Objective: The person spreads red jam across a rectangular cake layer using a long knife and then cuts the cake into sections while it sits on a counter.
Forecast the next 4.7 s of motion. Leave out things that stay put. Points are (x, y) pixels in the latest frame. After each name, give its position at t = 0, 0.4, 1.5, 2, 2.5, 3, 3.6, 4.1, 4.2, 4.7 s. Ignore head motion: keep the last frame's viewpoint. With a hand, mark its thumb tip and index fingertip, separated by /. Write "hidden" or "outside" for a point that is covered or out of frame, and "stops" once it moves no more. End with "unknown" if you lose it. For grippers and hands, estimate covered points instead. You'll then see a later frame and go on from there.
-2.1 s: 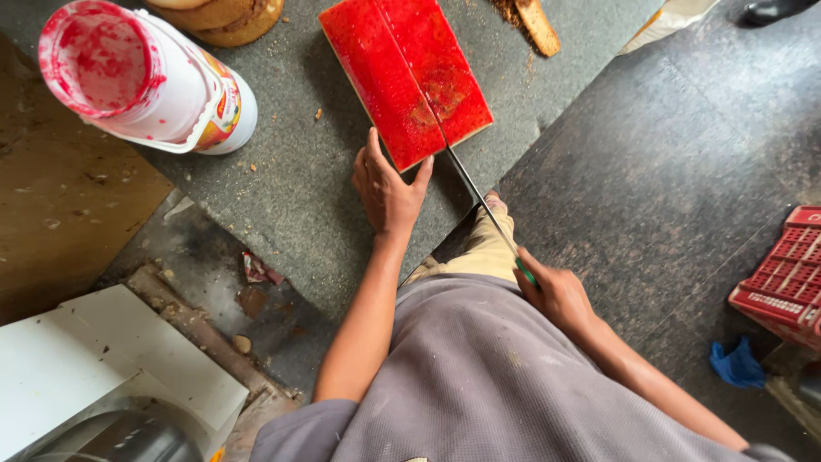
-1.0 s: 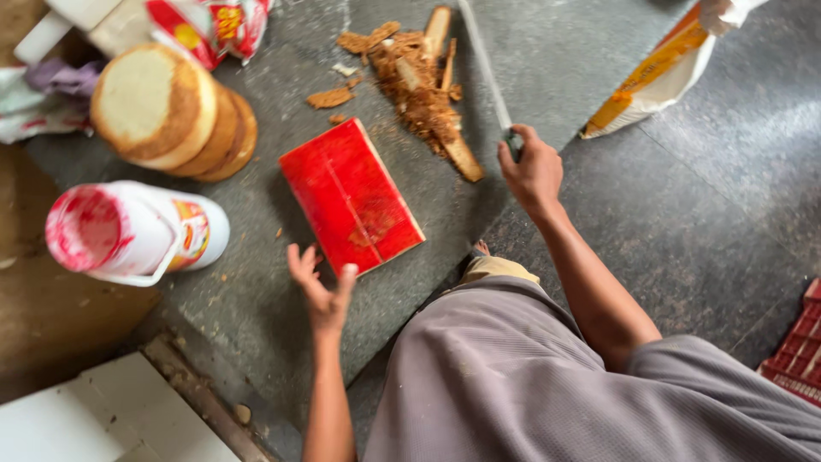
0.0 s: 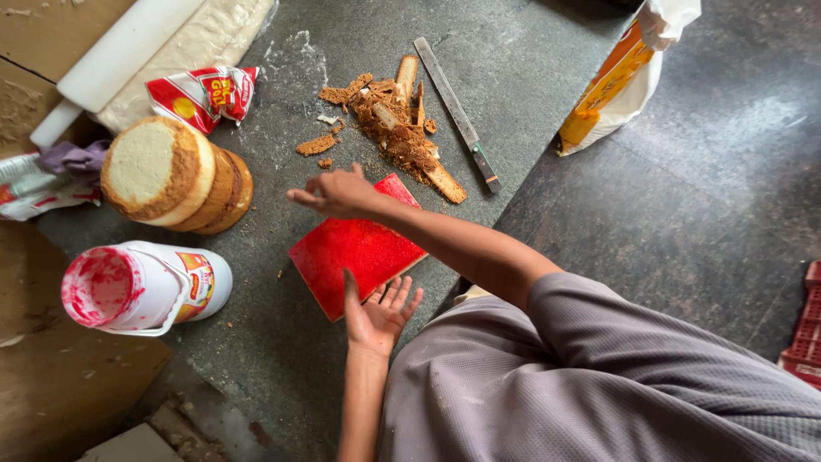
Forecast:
rectangular cake with red jam: (357, 249) (373, 238) (354, 220) (366, 224) stops
long knife with green handle: (457, 114) (457, 114) (457, 114) (457, 114) (457, 114) (457, 114) (457, 114) (457, 114) (457, 114) (475, 110)
left hand: (345, 273)/(388, 277) (378, 298)/(387, 307) (363, 286)/(317, 285) (361, 287)/(319, 286) (364, 290)/(322, 289) (370, 290)/(327, 288) (381, 290)/(337, 292) (383, 286)/(341, 290) (384, 286)/(340, 290) (391, 288)/(354, 294)
right hand: (291, 199)/(321, 206) (448, 207)/(447, 202) (418, 205)/(423, 206) (433, 228)/(423, 271) (499, 384)/(458, 379) (429, 217)/(440, 228) (534, 64)/(532, 87) (496, 133)/(524, 77) (495, 144)/(514, 90) (526, 145)/(514, 114)

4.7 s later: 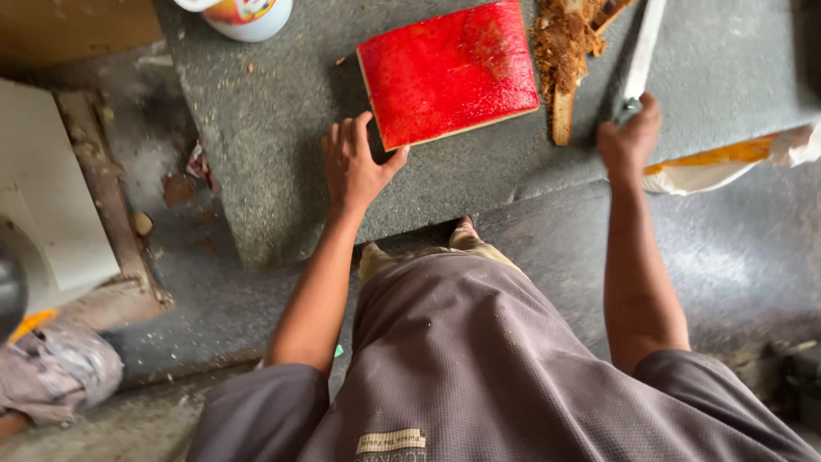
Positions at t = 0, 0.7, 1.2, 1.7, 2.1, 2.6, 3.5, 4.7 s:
long knife with green handle: (643, 54) (628, 79) (460, 63) (368, 66) (342, 69) (336, 73) (346, 87) (425, 218)
left hand: (407, 146)/(368, 118) (403, 143)/(363, 114) (406, 135)/(344, 97) (390, 135)/(340, 95) (389, 132)/(346, 96) (387, 132)/(348, 97) (384, 130)/(343, 97) (392, 135)/(344, 96)
right hand: (623, 132)/(650, 93) (598, 119)/(590, 137) (480, 123)/(482, 114) (416, 140)/(421, 120) (406, 140)/(405, 129) (403, 139)/(402, 130) (403, 149)/(405, 127) (480, 277)/(477, 261)

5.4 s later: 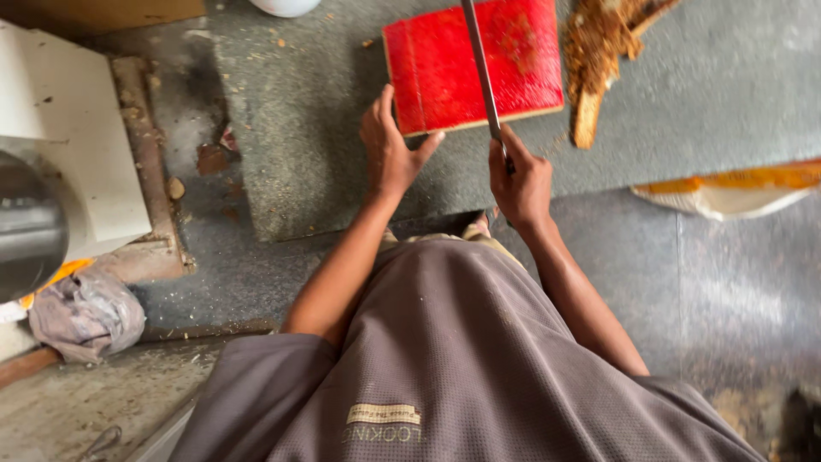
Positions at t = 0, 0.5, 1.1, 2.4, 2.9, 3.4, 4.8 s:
long knife with green handle: (485, 80) (472, 73) (477, 77) (507, 72) (507, 73) (508, 72) (477, 57)
right hand: (494, 143)/(498, 125) (492, 147)/(497, 127) (496, 152)/(500, 135) (520, 154)/(523, 133) (521, 155)/(525, 135) (522, 151)/(526, 131) (483, 127)/(489, 114)

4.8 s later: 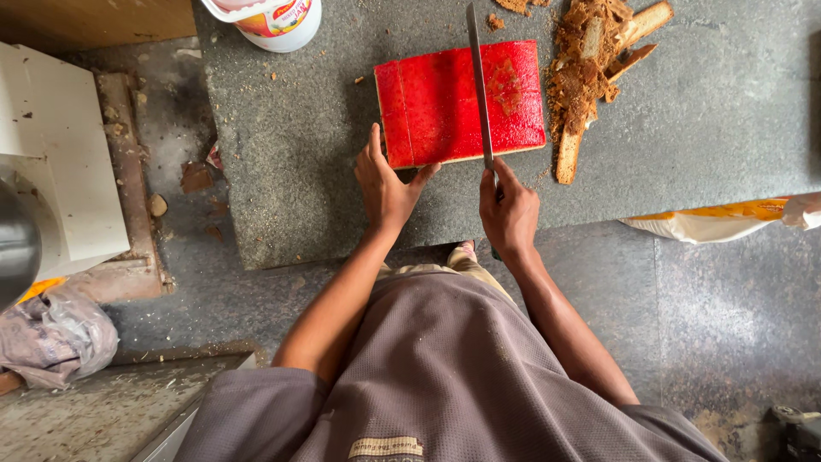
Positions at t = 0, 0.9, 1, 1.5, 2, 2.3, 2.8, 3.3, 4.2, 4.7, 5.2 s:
left hand: (440, 167)/(371, 126) (444, 163)/(381, 124) (444, 163)/(382, 123) (445, 165)/(385, 125) (445, 167)/(386, 126) (444, 167)/(387, 127) (445, 167)/(387, 128) (445, 168)/(388, 127) (466, 172)/(420, 127) (478, 163)/(449, 102) (472, 161)/(449, 99)

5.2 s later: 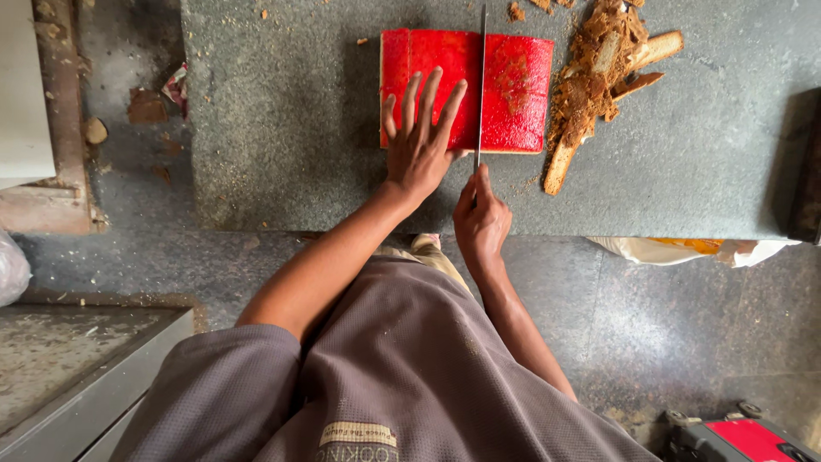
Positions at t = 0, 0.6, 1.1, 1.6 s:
long knife with green handle: (481, 108) (472, 145) (474, 214) (434, 100)
left hand: (464, 154)/(459, 84) (457, 151)/(455, 86) (454, 157)/(434, 87) (412, 152)/(367, 82)
right hand: (471, 178)/(479, 163) (466, 181)/(474, 169) (466, 273)/(474, 258) (428, 160)/(435, 145)

